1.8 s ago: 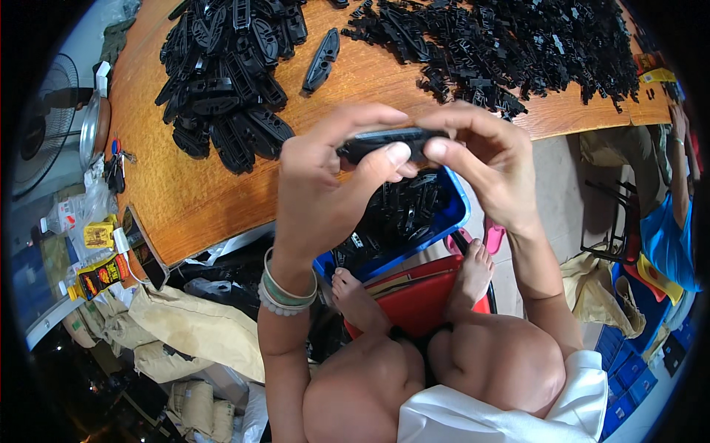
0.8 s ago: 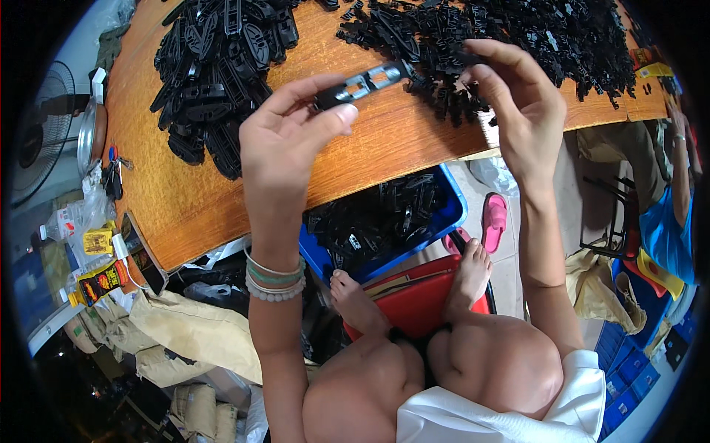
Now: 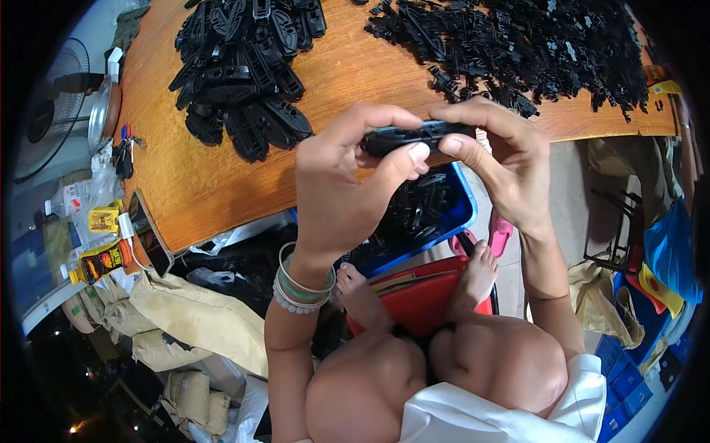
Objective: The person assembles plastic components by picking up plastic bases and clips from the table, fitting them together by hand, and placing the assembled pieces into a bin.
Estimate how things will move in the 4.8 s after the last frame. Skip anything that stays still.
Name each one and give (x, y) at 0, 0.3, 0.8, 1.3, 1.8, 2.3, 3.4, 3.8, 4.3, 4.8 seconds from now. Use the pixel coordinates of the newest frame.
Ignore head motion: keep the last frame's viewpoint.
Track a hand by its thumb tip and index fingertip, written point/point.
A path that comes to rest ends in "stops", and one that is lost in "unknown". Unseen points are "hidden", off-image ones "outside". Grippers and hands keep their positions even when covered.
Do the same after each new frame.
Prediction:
black oval plastic base: hidden hidden hidden (322, 86) (434, 138) (413, 152) hidden hidden hidden hidden
small black plastic clip: hidden hidden hidden (460, 79) (442, 123) (430, 146) hidden hidden hidden hidden
black oval plastic base: hidden hidden hidden (327, 110) (327, 110) (327, 110) (338, 112) (350, 120) (391, 141) (397, 153)
small black plastic clip: hidden hidden hidden hidden hidden hidden (421, 100) (421, 117) (409, 144) (411, 147)
pile of black oval plastic bases: (242, 66) (238, 59) (258, 61) (257, 50) stops
left hand: (414, 153)/(411, 120) (206, 110)/(183, 96) (302, 96)/(267, 69) (336, 109)/(311, 96) (424, 149)/(410, 109) (425, 164)/(417, 138) (355, 143)/(344, 128) (349, 148)/(333, 138) (373, 163)/(373, 131) (393, 166)/(390, 135)
right hand: (441, 144)/(440, 118) (419, 216)/(405, 196) (460, 115)/(458, 98) (475, 89)/(471, 76) (459, 127)/(453, 113) (453, 148)/(452, 132) (438, 106)/(435, 93) (436, 125)/(434, 112) (435, 151)/(427, 135) (443, 151)/(430, 134)

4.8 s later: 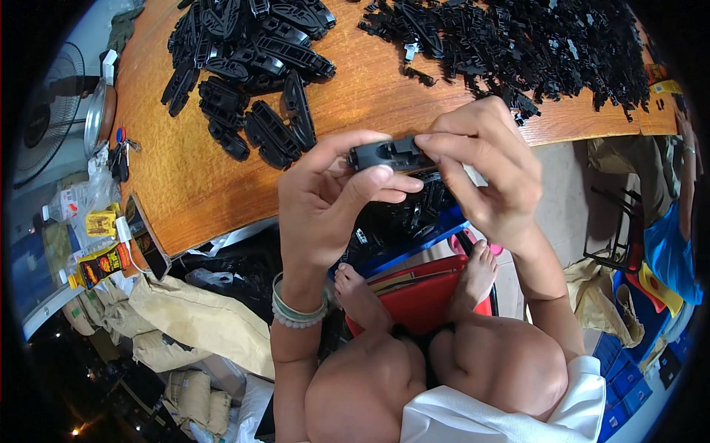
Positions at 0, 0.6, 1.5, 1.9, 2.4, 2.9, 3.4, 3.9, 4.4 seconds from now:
black oval plastic base: (393, 156) (387, 217) hidden hidden hidden hidden hidden hidden hidden
black oval plastic base: (297, 111) (297, 111) (391, 134) (397, 135) (393, 160) (404, 226) hidden hidden hidden
small black plastic clip: (419, 76) (419, 76) (400, 138) (409, 141) (411, 151) hidden hidden hidden hidden
black oval plastic base: (262, 140) (262, 140) (262, 140) (262, 140) (262, 140) (262, 140) (312, 114) (301, 124) (382, 117)
small black plastic clip: hidden hidden hidden hidden hidden hidden hidden (437, 74) (400, 118)
black oval plastic base: (276, 130) (276, 130) (276, 130) (276, 130) (276, 130) (276, 130) (345, 98) (354, 92) (354, 92)
left hand: (389, 169)/(386, 135) (355, 169)/(348, 152) (393, 155)/(370, 131) (410, 178)/(391, 138) (412, 176)/(403, 145) (338, 171)/(330, 152) (334, 128)/(306, 115) (290, 127)/(280, 113) (387, 148)/(350, 96)
right hand: (441, 152)/(428, 135) (422, 213)/(411, 194) (419, 144)/(416, 135) (429, 143)/(423, 136) (444, 152)/(441, 139) (418, 216)/(410, 197) (480, 80)/(480, 67) (464, 84)/(461, 69) (425, 117)/(416, 100)

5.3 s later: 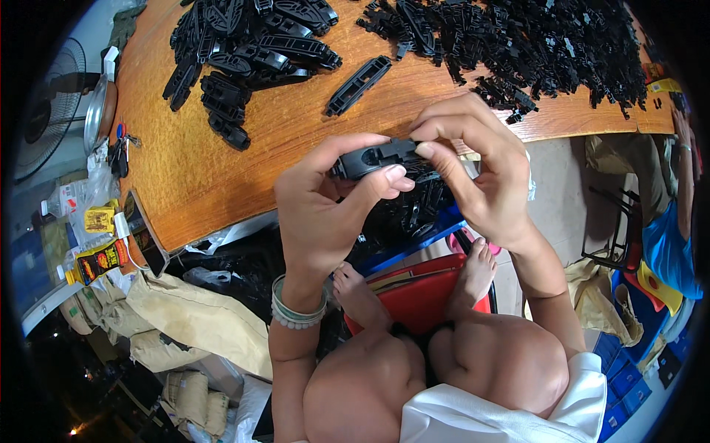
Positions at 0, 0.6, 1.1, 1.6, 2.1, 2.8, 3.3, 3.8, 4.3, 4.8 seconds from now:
black oval plastic base: (377, 161) (382, 187) hidden hidden hidden hidden hidden hidden hidden hidden
small black plastic clip: (399, 148) (398, 179) hidden hidden hidden hidden hidden hidden hidden hidden
black oval plastic base: (358, 85) (358, 85) (358, 85) (400, 118) (393, 147) (398, 151) (394, 168) hidden hidden hidden
small black plastic clip: (396, 119) (396, 119) (329, 161) (411, 139) (413, 142) (417, 146) hidden hidden hidden hidden
pile of black oval plastic bases: (250, 45) (250, 45) (250, 45) (250, 45) (250, 45) (250, 45) (250, 45) (250, 45) (268, 28) (309, 50)
left hand: (391, 171)/(382, 141) (374, 187)/(371, 160) (312, 94)/(307, 87) (388, 131)/(382, 91) (404, 172)/(382, 138) (405, 162)/(389, 136) (401, 178)/(402, 137) (246, 115)/(227, 97) (221, 15)/(214, 9) (260, 12)/(241, 9)
right hand: (427, 150)/(423, 139) (416, 199)/(408, 172) (358, 172)/(340, 147) (428, 145)/(425, 133) (434, 149)/(438, 140) (437, 152)/(439, 138) (425, 183)/(421, 152) (425, 222)/(419, 205) (324, 188)/(279, 137) (338, 193)/(307, 156)

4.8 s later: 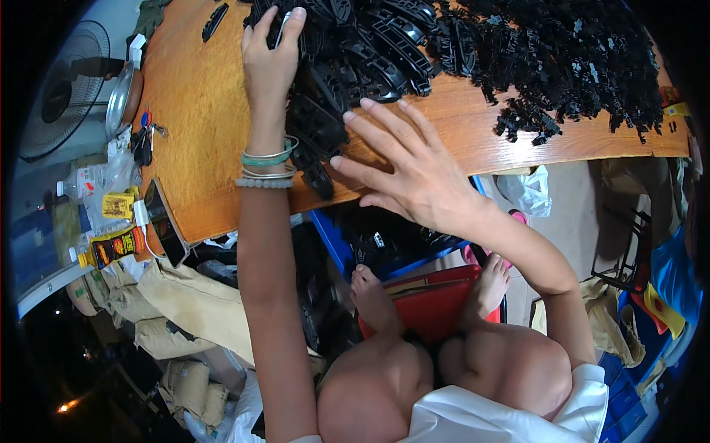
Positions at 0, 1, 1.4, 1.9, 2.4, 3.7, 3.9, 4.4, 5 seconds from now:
black oval plastic base: (314, 174) (348, 179) (415, 172) (426, 190) (432, 205) hidden hidden hidden hidden
small black plastic clip: hidden (491, 116) (493, 124) (450, 178) (447, 194) hidden hidden hidden hidden
black oval plastic base: hidden (314, 144) (314, 144) (314, 144) (314, 144) (408, 202) (416, 209) (424, 229) hidden
small black plastic clip: hidden hidden hidden hidden hidden (433, 204) (431, 203) (438, 219) hidden
black oval plastic base: hidden (318, 127) (318, 127) (318, 127) (318, 127) (318, 127) (318, 127) (318, 127) (346, 161)
small black plastic clip: hidden hidden hidden hidden hidden (446, 152) (446, 152) (446, 152) (438, 128)
left hand: (298, 16)/(277, 10) (333, 189)/(324, 172) (412, 187)/(399, 163) (433, 201)/(424, 174) (431, 216)/(425, 192) (401, 213)/(384, 184) (418, 222)/(407, 192) (424, 228)/(420, 210) (349, 167)/(341, 151)
right hand: (368, 201)/(342, 164) (513, 127)/(513, 110) (502, 130)/(499, 109) (473, 185)/(472, 170) (459, 207)/(454, 178) (453, 201)/(451, 183) (446, 206)/(447, 193) (451, 236)/(448, 215) (450, 139)/(444, 120)

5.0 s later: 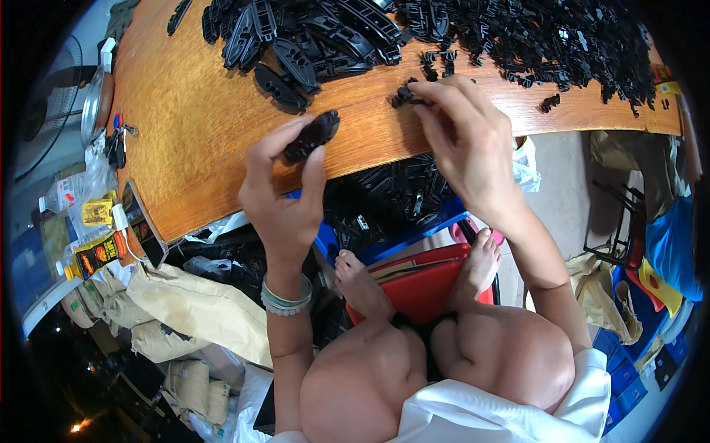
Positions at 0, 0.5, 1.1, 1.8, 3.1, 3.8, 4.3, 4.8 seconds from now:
black oval plastic base: (309, 137) (387, 170) (388, 186) hidden hidden hidden hidden hidden
small black plastic clip: (413, 95) (405, 160) hidden hidden hidden hidden hidden hidden
black oval plastic base: (280, 89) (280, 89) (280, 89) (317, 134) hidden hidden hidden hidden
small black plastic clip: (410, 94) (410, 94) (410, 94) (420, 108) hidden hidden hidden hidden
black oval plastic base: (295, 64) (295, 64) (295, 64) (295, 64) (301, 68) (382, 99) (382, 145) (373, 153)
small black plastic clip: hidden hidden hidden hidden hidden (407, 102) (422, 115) (393, 140)
left hand: (317, 145)/(306, 128) (398, 184)/(392, 149) (375, 180)/(380, 161) (320, 148)/(313, 125) (324, 75)/(294, 49) (377, 139)/(362, 118) (381, 158)/(359, 123) (379, 168)/(363, 142)
right hand: (427, 108)/(419, 88) (429, 164)/(423, 148) (424, 193)/(416, 171) (432, 99)/(414, 77) (418, 154)/(412, 139) (422, 114)/(407, 90) (440, 117)/(428, 101) (414, 163)/(411, 132)

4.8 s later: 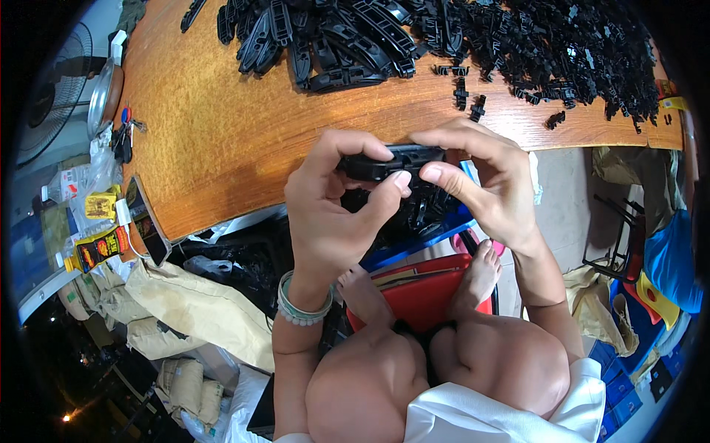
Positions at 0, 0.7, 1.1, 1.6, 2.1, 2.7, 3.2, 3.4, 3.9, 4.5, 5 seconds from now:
black oval plastic base: (346, 79) (363, 103) (380, 128) (414, 159) (396, 167) (390, 171) hidden hidden hidden hidden hidden
small black plastic clip: (450, 71) (451, 71) (448, 79) (418, 126) (414, 160) (406, 166) hidden hidden hidden hidden hidden
black oval plastic base: (300, 64) (300, 64) (300, 64) (300, 64) (300, 64) (300, 64) (300, 64) (298, 69) (356, 130) (408, 163) (404, 172)
small black plastic clip: hidden hidden hidden hidden (465, 103) (465, 103) (465, 103) (470, 103) (443, 108) (430, 161) (424, 161)
left hand: (393, 177)/(379, 151) (352, 119)/(342, 102) (383, 143)/(366, 116) (413, 159)/(396, 121) (426, 179)/(403, 149) (418, 184)/(410, 156) (332, 103)/(317, 94) (307, 66)/(292, 57) (352, 154)/(340, 120) (425, 180)/(380, 114) (407, 186)/(398, 160)
right hand: (428, 174)/(427, 144) (467, 69)/(465, 63) (463, 95)/(465, 82) (446, 133)/(440, 115) (439, 164)/(431, 148) (436, 177)/(429, 158) (434, 215)/(423, 198) (468, 111)/(467, 97) (461, 114)/(454, 93) (449, 161)/(446, 141) (434, 186)/(433, 155)

